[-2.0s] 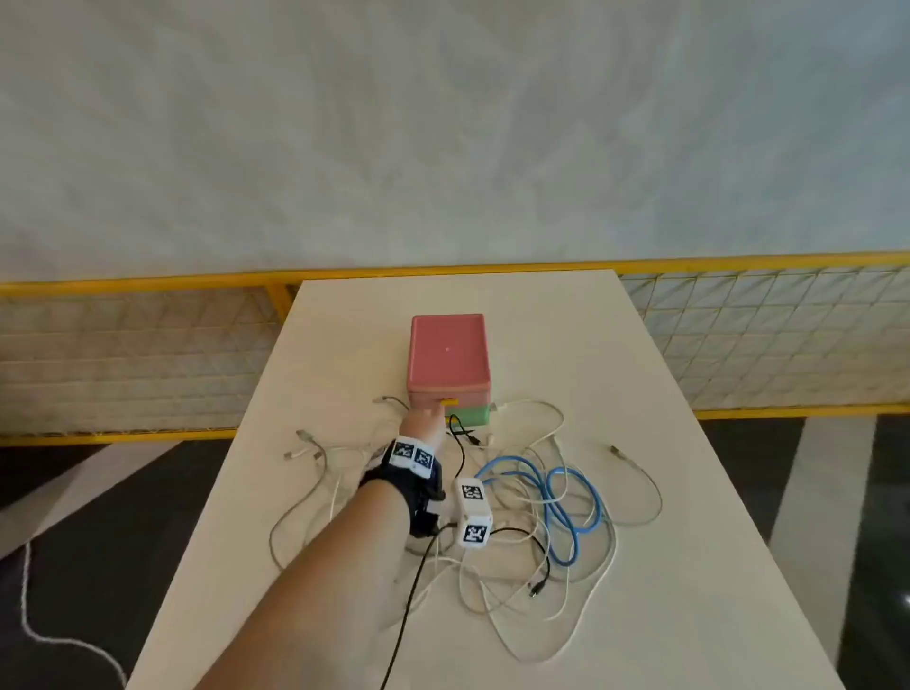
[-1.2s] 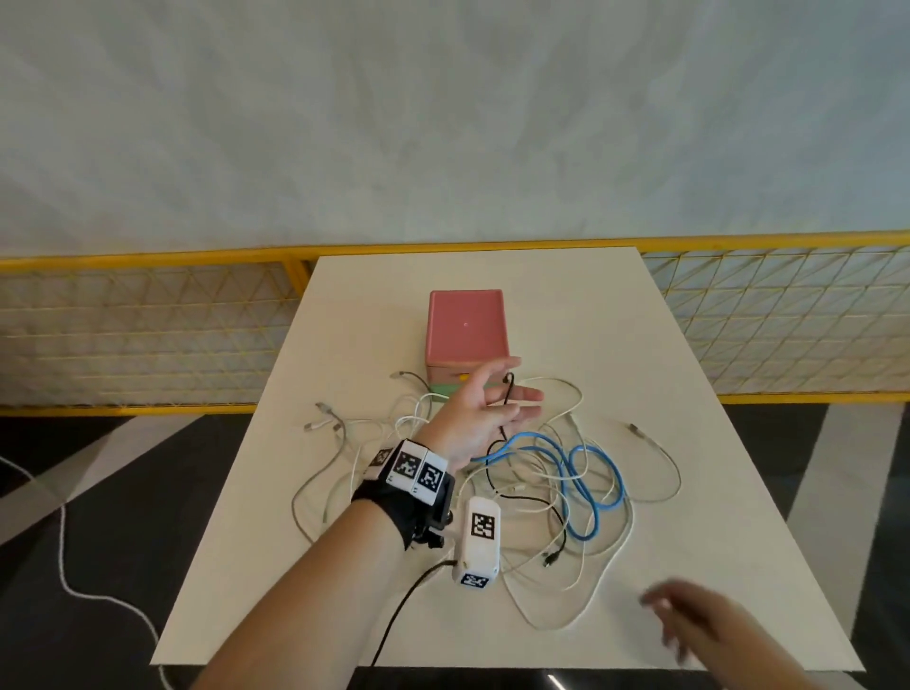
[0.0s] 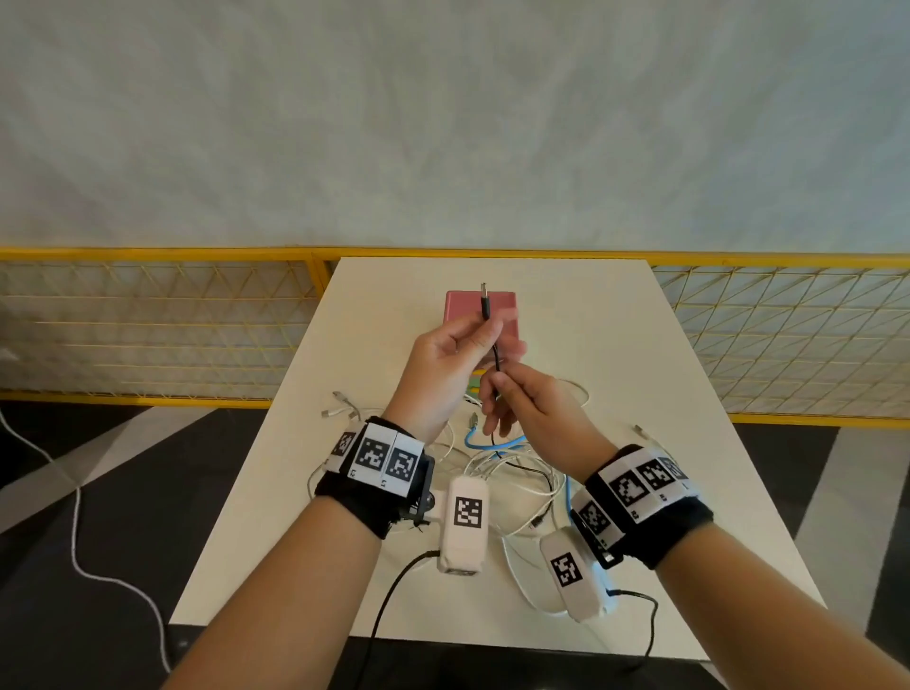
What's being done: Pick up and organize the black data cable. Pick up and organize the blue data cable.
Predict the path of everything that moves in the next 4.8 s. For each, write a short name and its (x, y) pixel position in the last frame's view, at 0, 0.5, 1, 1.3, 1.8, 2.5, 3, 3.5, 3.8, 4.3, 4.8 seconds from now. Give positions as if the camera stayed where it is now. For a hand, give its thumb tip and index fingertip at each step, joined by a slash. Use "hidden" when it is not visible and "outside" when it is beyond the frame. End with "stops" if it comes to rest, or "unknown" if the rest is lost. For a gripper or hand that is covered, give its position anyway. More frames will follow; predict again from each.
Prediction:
black data cable: (498, 367) (492, 340) (482, 336) (513, 377) (475, 399) (400, 429) (393, 487) (368, 510) (407, 492) (422, 457) (434, 450)
blue data cable: (498, 445) (498, 445) (498, 445) (498, 445) (498, 445) (498, 445) (498, 445) (544, 463) (553, 455) (466, 455) (547, 454)
left hand: (491, 323)/(508, 315) (481, 261)/(507, 256) (425, 255)/(425, 298) (452, 315)/(469, 340) (414, 286)/(453, 306) (349, 244)/(379, 230) (399, 338)/(423, 350) (404, 366)/(387, 399) (398, 374)/(426, 400) (440, 343)/(476, 360) (457, 301)/(478, 301)
right hand: (496, 374)/(487, 399) (511, 342)/(511, 367) (515, 380)/(509, 405) (475, 444)/(463, 394) (460, 420)/(488, 303) (420, 487)/(419, 518) (481, 519)/(453, 497) (478, 475)/(478, 462) (473, 455)/(473, 452) (493, 452)/(485, 445) (544, 405)/(552, 428)

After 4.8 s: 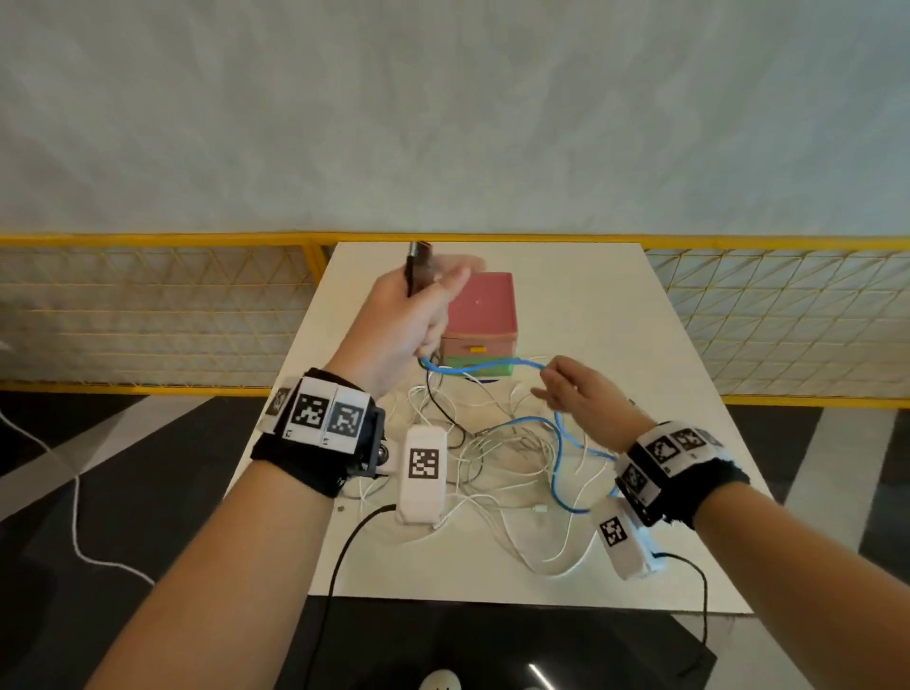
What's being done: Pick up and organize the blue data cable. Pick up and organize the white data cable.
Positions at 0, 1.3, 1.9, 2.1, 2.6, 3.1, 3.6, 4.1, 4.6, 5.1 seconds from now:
black data cable: (441, 410) (468, 333) (424, 420) (478, 453) (466, 506) (458, 483) (447, 475) (443, 447) (434, 449) (463, 481)
blue data cable: (552, 391) (539, 201) (535, 448) (531, 519) (503, 562) (496, 567) (482, 527) (491, 464) (486, 468) (513, 472)
white data cable: hidden hidden hidden hidden hidden hidden hidden (560, 459) (572, 465) (538, 411)
left hand: (462, 267)/(481, 268) (405, 163)/(420, 214) (447, 236)/(489, 262) (468, 216)/(514, 305) (498, 256)/(523, 273) (470, 260)/(494, 321) (440, 271)/(442, 325) (478, 291)/(495, 309) (482, 316)/(498, 317) (531, 331)/(546, 345)
right hand: (542, 374)/(551, 394) (563, 297)/(556, 321) (521, 421)/(545, 430) (501, 377)/(506, 383) (474, 361)/(471, 391) (467, 364)/(470, 401) (510, 509)/(480, 473) (586, 467)/(583, 465) (573, 439)/(583, 426) (536, 367)/(529, 379)

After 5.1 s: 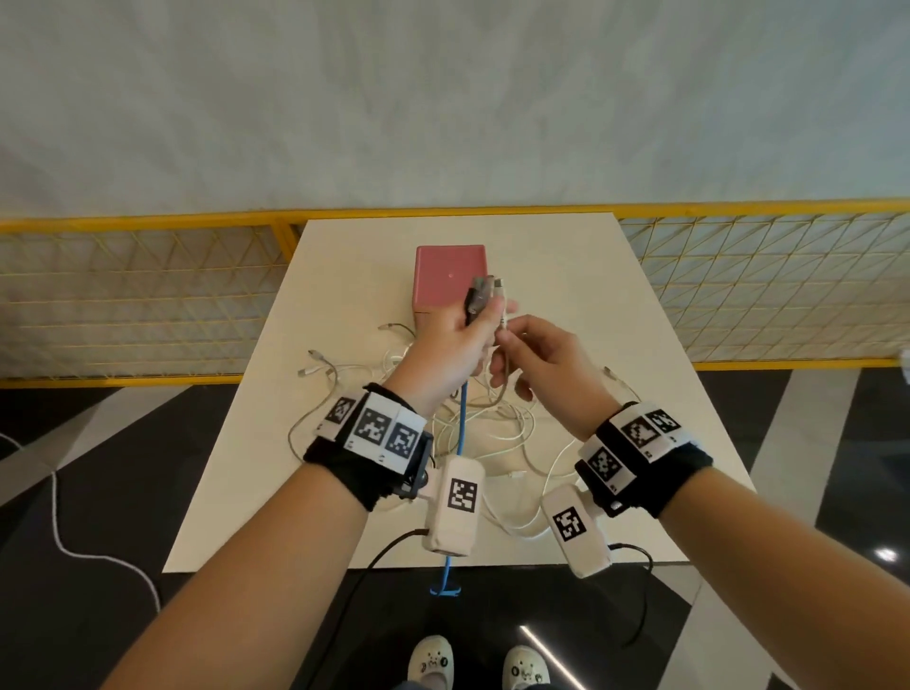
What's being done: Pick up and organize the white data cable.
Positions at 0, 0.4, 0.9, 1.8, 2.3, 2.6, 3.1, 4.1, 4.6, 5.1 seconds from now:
black data cable: (432, 448) (437, 424) (423, 379) (395, 373) (400, 374) (391, 363) (404, 370) (481, 481) (485, 492) (467, 489)
blue data cable: (462, 427) (457, 417) (423, 471) (394, 505) (395, 503) (382, 491) (375, 514) (467, 481) (473, 496) (458, 485)
white data cable: (505, 377) (480, 338) (461, 304) (352, 227) (472, 254) (451, 229) (470, 243) (462, 509) (489, 552) (486, 553)
left hand: (494, 297)/(511, 311) (476, 264)/(482, 309) (408, 174)/(442, 194) (447, 258)/(465, 274) (446, 253)/(463, 249) (361, 174)/(377, 158) (409, 206)/(415, 209) (502, 284)/(520, 278) (434, 222)/(449, 304) (408, 230)/(419, 311)
right hand: (502, 333)/(495, 346) (480, 343)/(474, 366) (476, 320)/(478, 348) (466, 265)/(470, 296) (468, 256)/(472, 287) (491, 270)/(496, 300) (495, 267)/(490, 297) (452, 353)/(437, 375) (440, 333)/(436, 370) (432, 390)/(435, 418)

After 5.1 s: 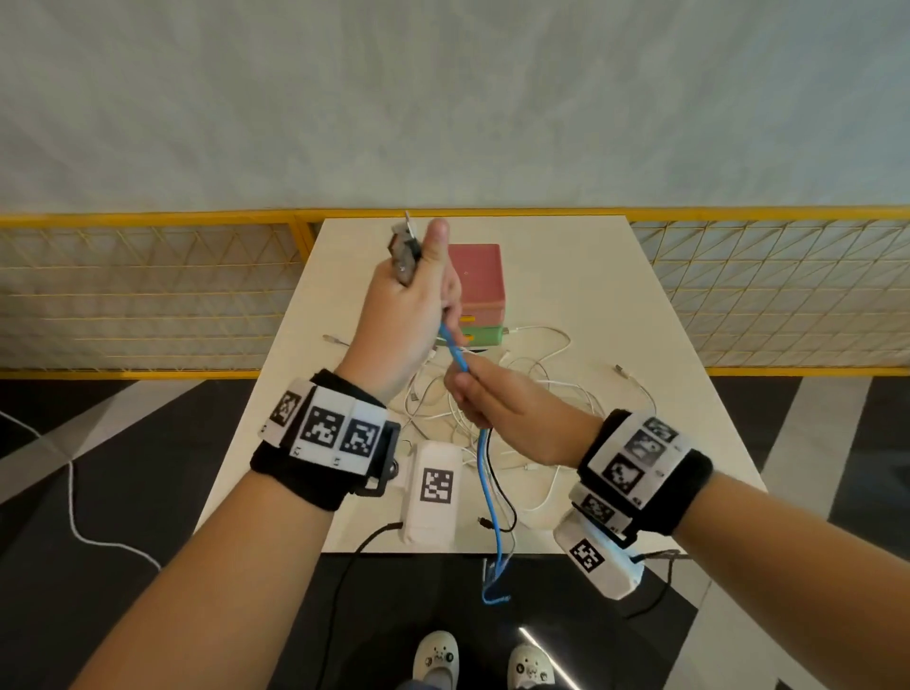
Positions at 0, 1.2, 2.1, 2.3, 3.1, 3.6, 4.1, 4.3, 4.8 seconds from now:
black data cable: (491, 467) (503, 409) (517, 401) (510, 393) (460, 381) (462, 383) (442, 351) (439, 363) (475, 373)
blue data cable: (482, 462) (461, 403) (496, 399) (482, 389) (424, 401) (419, 509) (416, 484) (414, 494) (434, 487)
white data cable: (509, 526) (480, 518) (493, 534) (497, 525) (455, 517) (433, 515) (431, 492) (429, 506) (442, 496)
grayish-white data cable: (646, 396) (631, 391) (521, 352) (518, 357) (505, 288) (501, 280) (477, 250) (479, 258) (504, 268)
left hand: (441, 220)/(450, 296) (490, 275)/(466, 317) (505, 257)/(516, 297) (463, 234)/(480, 280) (480, 254)/(471, 293) (470, 272)/(469, 207) (406, 211)/(423, 227) (435, 238)/(436, 186) (470, 228)/(480, 247)
right hand: (457, 374)/(459, 402) (632, 414)/(639, 408) (523, 362)/(529, 341) (511, 349)/(495, 343) (532, 304)/(528, 327) (507, 284)/(507, 294) (526, 285)/(531, 310) (517, 277)/(521, 301) (515, 297)/(520, 321)

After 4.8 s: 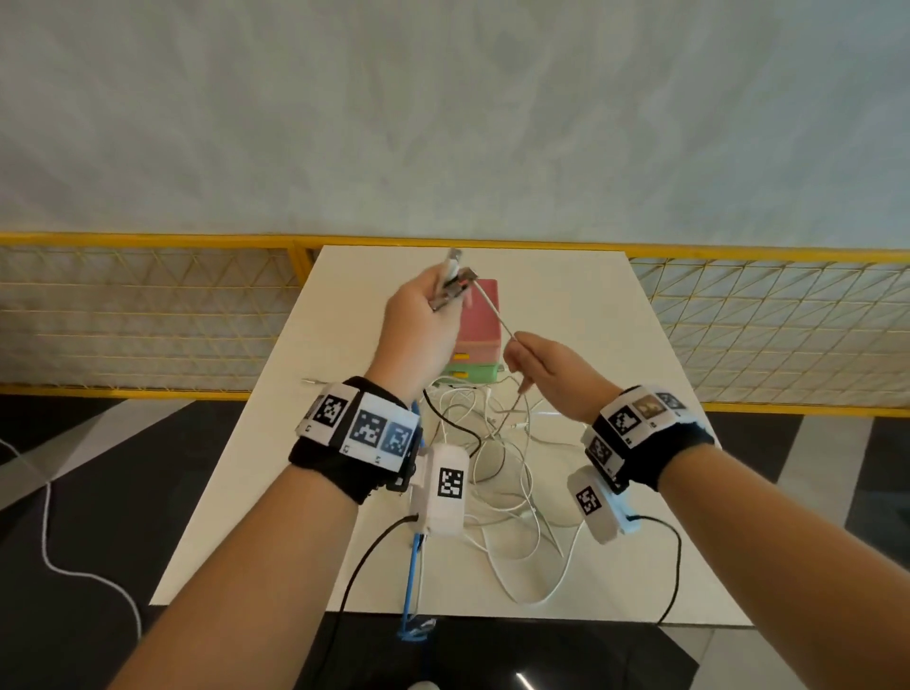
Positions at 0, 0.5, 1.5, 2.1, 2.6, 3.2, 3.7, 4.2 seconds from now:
black data cable: (464, 430) (448, 444) (441, 478) (466, 550) (500, 566) (470, 547) (428, 498) (374, 497)
blue data cable: (414, 558) (406, 557) (411, 487) (437, 553) (442, 572) (443, 565) (407, 488) (339, 513)
white data cable: (422, 569) (415, 578) hidden (426, 639) (456, 602) (459, 604) (431, 527) (361, 628)
grayish-white data cable: (498, 316) (495, 327) (431, 457) (466, 678) (483, 676) (502, 682) (450, 620) (376, 676)
white flat data cable: (535, 602) (535, 602) (535, 602) (535, 602) (535, 602) (535, 602) (535, 602) (484, 466)
left hand: (463, 276)/(472, 298) (469, 326)/(486, 309) (436, 306)/(433, 367) (478, 330)/(478, 411) (447, 314)/(451, 363) (449, 325)/(464, 404) (350, 294)/(345, 363) (354, 331)/(327, 399)
right hand: (509, 344)/(513, 371) (495, 321)/(494, 345) (466, 530)/(444, 487) (420, 443)/(409, 430) (424, 412)/(432, 449) (421, 409)/(413, 438) (433, 531)/(432, 520) (438, 524)/(419, 523)

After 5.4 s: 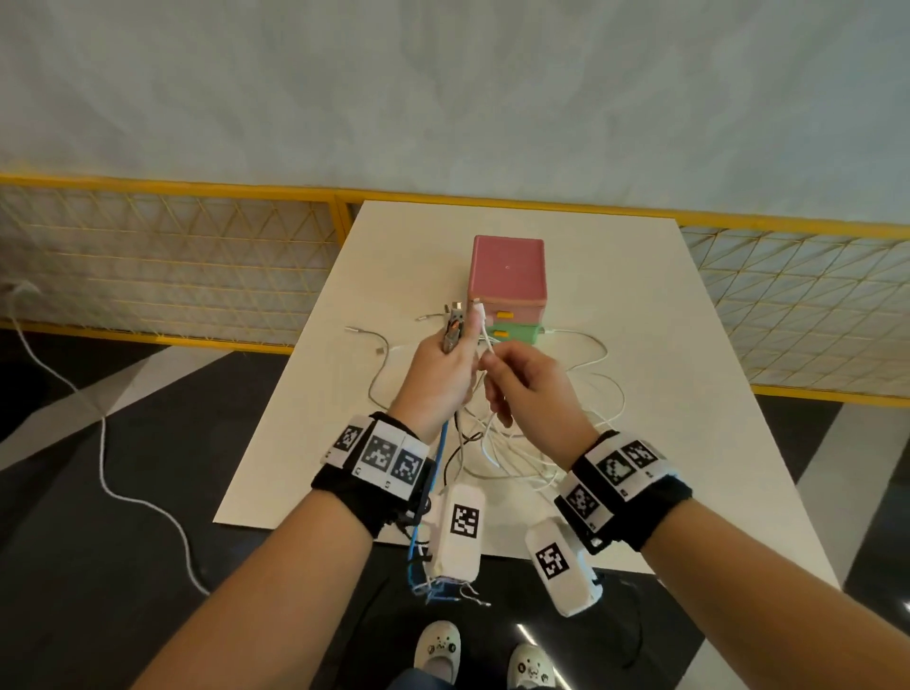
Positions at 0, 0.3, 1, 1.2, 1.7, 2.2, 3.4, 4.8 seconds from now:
black data cable: (459, 444) (468, 425) (487, 424) (494, 446) (457, 396) (481, 386) (487, 410) (510, 399)
blue data cable: (438, 462) (447, 452) (445, 562) (452, 564) (436, 540) (447, 516) (442, 409) (528, 454)
white data cable: (469, 592) (467, 581) (486, 574) (488, 573) (450, 548) (457, 527) (446, 531) (533, 500)
white flat data cable: (493, 427) (531, 432) (576, 391) (599, 386) (563, 336) (564, 288) (568, 303) (552, 480)
left hand: (480, 310)/(491, 352) (472, 287)/(480, 336) (538, 308)/(551, 315) (542, 323)/(535, 355) (485, 282)/(501, 252) (465, 219)/(468, 258) (493, 244)/(498, 252) (432, 205)/(436, 281)
right hand: (489, 358)/(483, 376) (495, 374)/(494, 399) (541, 345)/(549, 373) (544, 334)/(552, 361) (564, 346)/(572, 372) (582, 322)/(585, 352) (571, 305)/(567, 330) (504, 408)/(507, 424)

